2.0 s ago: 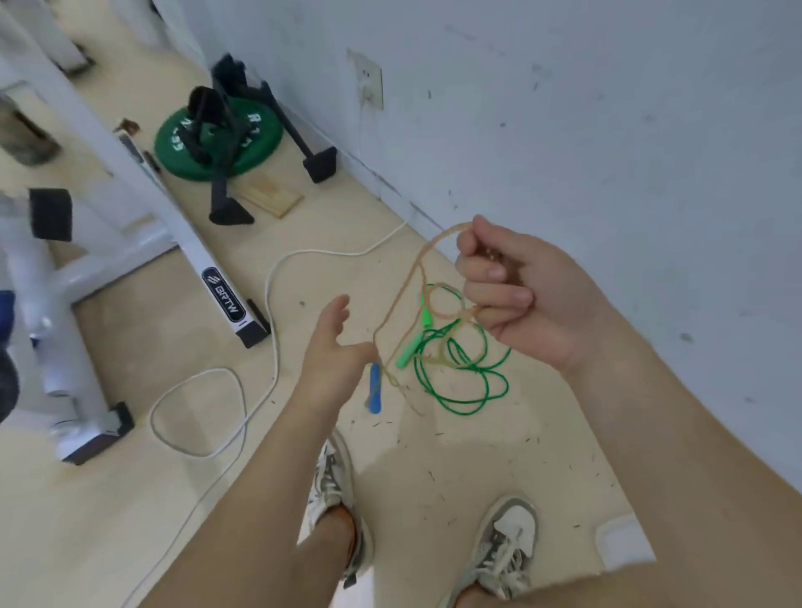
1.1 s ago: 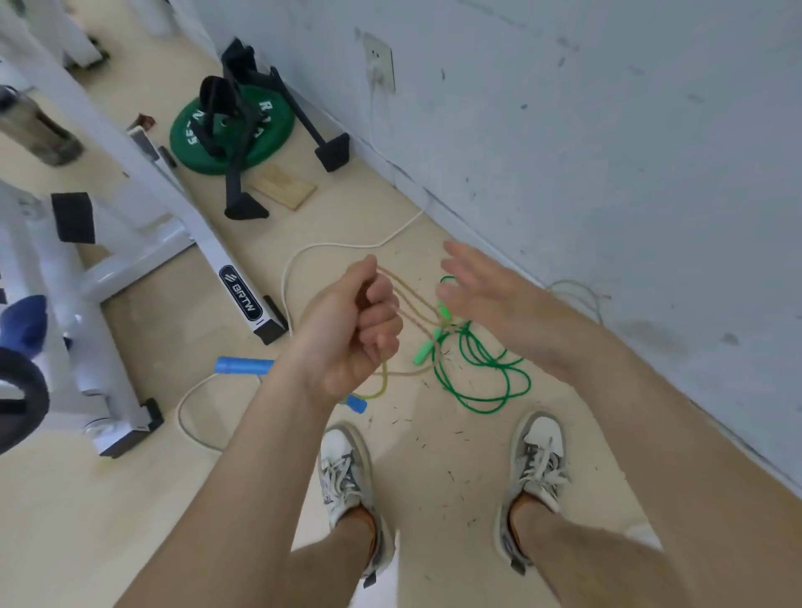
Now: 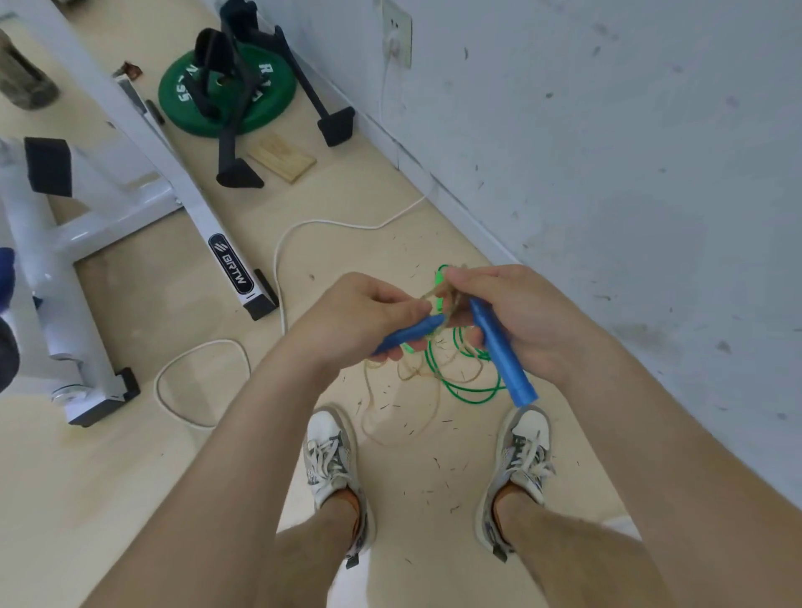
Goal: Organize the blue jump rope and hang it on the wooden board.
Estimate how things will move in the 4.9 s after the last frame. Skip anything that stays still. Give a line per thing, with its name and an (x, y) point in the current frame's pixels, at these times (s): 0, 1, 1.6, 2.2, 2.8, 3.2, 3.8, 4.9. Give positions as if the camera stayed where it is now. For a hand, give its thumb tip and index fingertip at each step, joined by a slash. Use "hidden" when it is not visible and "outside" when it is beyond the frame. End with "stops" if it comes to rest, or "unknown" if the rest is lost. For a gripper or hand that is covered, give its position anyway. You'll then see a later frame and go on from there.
blue-handled jump rope: (457, 338) (490, 320) (472, 309) (497, 335) (441, 327) (452, 289) (470, 302) (450, 311)
left hand: (429, 300)/(432, 324) (527, 326)/(472, 290) (383, 265)/(397, 263) (456, 255)/(454, 287) (382, 244)/(398, 271) (372, 237)/(396, 246) (409, 253)/(387, 302) (392, 248)/(377, 279)
right hand: (441, 271)/(436, 295) (467, 278)/(460, 271) (468, 289)/(458, 273) (436, 290)/(439, 297) (450, 295)/(450, 319) (428, 304)/(407, 310) (483, 315)/(468, 286) (428, 325)/(449, 341)

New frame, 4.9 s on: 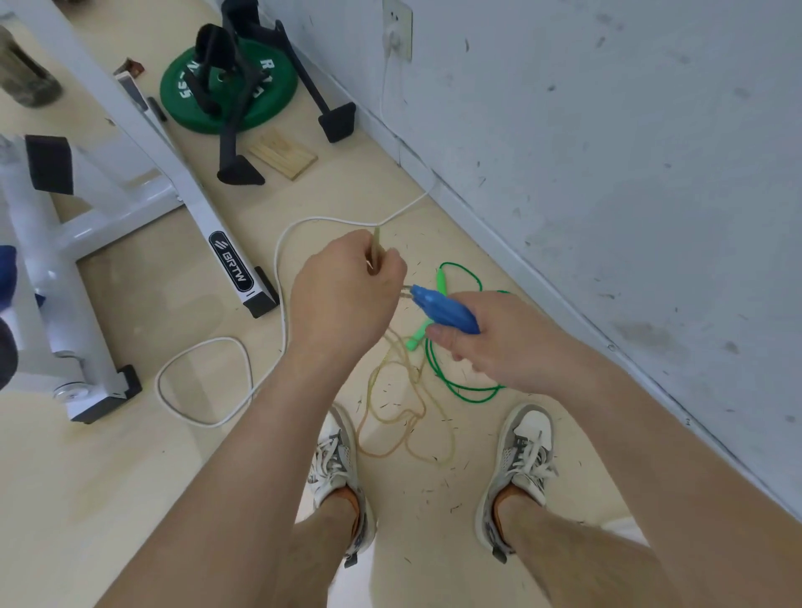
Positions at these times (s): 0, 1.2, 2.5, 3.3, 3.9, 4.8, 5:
blue-handled jump rope: (445, 311) (469, 272) (469, 333) (487, 273) (499, 291) (485, 346) (494, 313)
left hand: (386, 246)/(371, 277) (426, 231)/(451, 241) (470, 272)/(458, 317) (450, 275)/(459, 301) (474, 314)/(459, 325) (490, 303)/(474, 325) (467, 300)/(484, 306)
right hand: (423, 325)/(444, 341) (436, 291)/(455, 292) (462, 345)/(469, 381) (486, 266)/(496, 299) (489, 300)/(509, 290) (457, 302)/(483, 335) (477, 260)/(494, 309)

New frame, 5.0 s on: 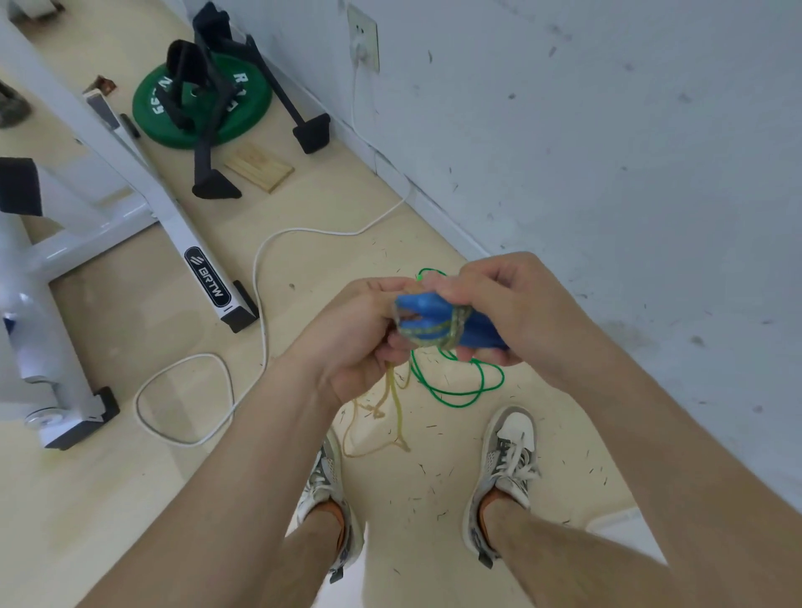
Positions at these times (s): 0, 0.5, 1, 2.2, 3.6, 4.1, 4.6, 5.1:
blue-handled jump rope: (449, 322) (478, 287) (473, 349) (480, 279) (454, 355) (470, 275) (427, 252) (452, 292)
left hand: (426, 310)/(440, 315) (468, 332)/(460, 347) (465, 340)/(457, 336) (456, 296)/(476, 324) (462, 302)/(455, 327) (457, 301)/(480, 302) (415, 256)/(447, 289) (447, 317)/(438, 321)
right hand: (428, 271)/(445, 320) (489, 247)/(511, 286) (452, 272)/(479, 330) (518, 233)/(511, 264) (447, 241)/(470, 308) (503, 242)/(504, 284) (459, 267)/(451, 242) (474, 290)/(459, 268)

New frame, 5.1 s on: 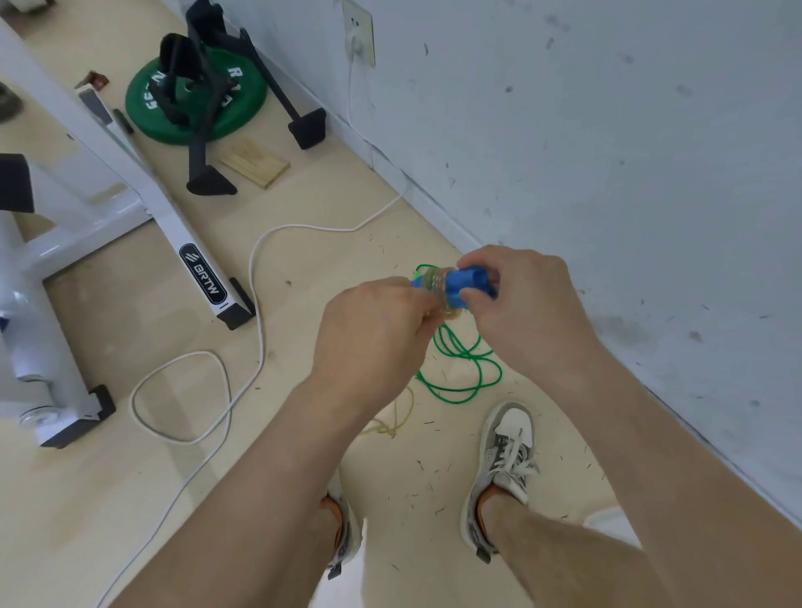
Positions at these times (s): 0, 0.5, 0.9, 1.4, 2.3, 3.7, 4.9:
blue-handled jump rope: (449, 287) (451, 327) (450, 344) (443, 341) (440, 395) (454, 266) (450, 302)
left hand: (443, 313)/(434, 317) (454, 307)/(425, 323) (457, 330)/(447, 335) (437, 297)/(445, 322) (390, 404)/(416, 398) (434, 302)/(424, 289) (443, 335)/(448, 338)
right hand: (471, 286)/(455, 263) (460, 317)/(437, 305) (473, 320)/(446, 314) (467, 315)/(440, 294) (435, 396)/(416, 372) (459, 258)/(449, 257) (425, 289)/(434, 273)

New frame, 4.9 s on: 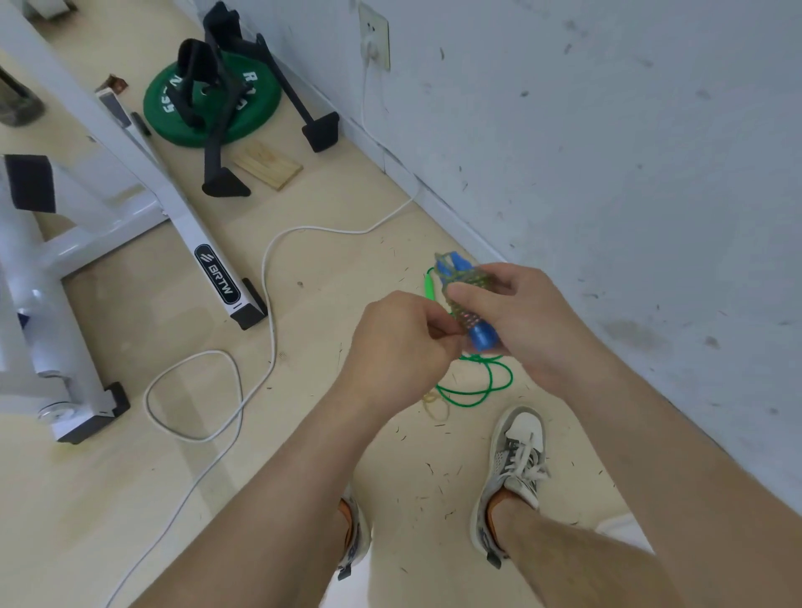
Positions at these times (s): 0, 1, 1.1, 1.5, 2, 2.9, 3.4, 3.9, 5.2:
blue-handled jump rope: (469, 305) (463, 358) (472, 344) (478, 301) (480, 290) (483, 320) (476, 315) (452, 365) (471, 356)
left hand: (461, 337)/(467, 340) (453, 309)/(439, 341) (462, 290)/(435, 342) (448, 278)/(445, 311) (473, 306)/(455, 331) (438, 309)/(456, 331) (451, 326)/(436, 347) (461, 353)/(451, 343) (418, 364)/(424, 362)
right hand: (444, 291)/(451, 275) (440, 330)/(432, 329) (446, 305)/(441, 314) (479, 261)/(460, 266) (502, 257)/(505, 264) (462, 278)/(475, 288) (472, 277)/(466, 301) (414, 404)/(434, 378) (439, 369)/(449, 357)

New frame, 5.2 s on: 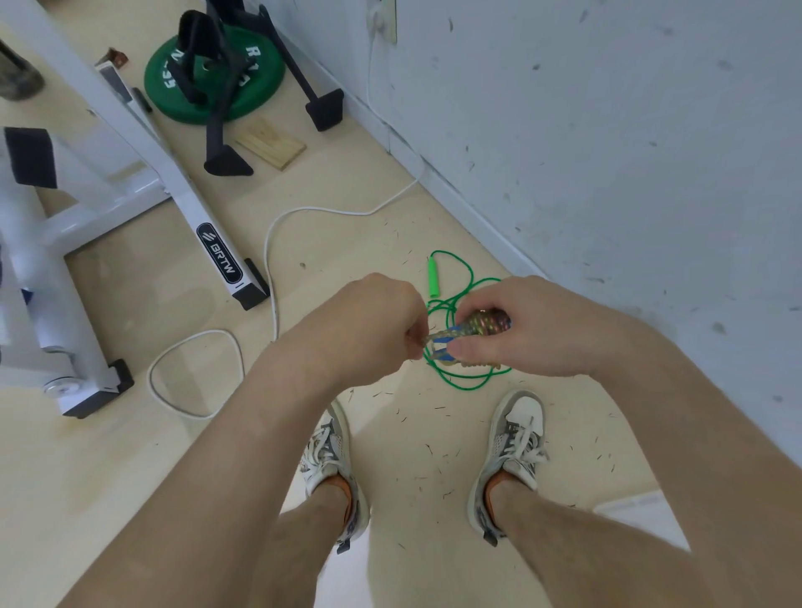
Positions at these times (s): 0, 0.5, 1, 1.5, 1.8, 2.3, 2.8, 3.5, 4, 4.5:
blue-handled jump rope: (474, 333) (478, 318) (480, 314) (474, 312) (477, 303) (476, 316) (500, 280) (486, 277) (479, 309) (485, 272)
left hand: (419, 341)/(425, 340) (437, 299)/(433, 296) (432, 305)/(437, 299) (441, 321)/(440, 315) (445, 304)/(438, 297) (423, 321)/(442, 306) (452, 297)/(448, 260) (486, 255)/(437, 276) (483, 273)/(417, 303) (434, 228)/(411, 283)
right hand: (440, 345)/(451, 334) (443, 319)/(460, 327) (445, 317)/(456, 313) (438, 326)/(452, 316) (440, 303)/(444, 305) (441, 319)/(450, 309) (477, 256)/(464, 271) (478, 234)/(455, 261) (444, 240)/(440, 300) (488, 212)/(436, 263)

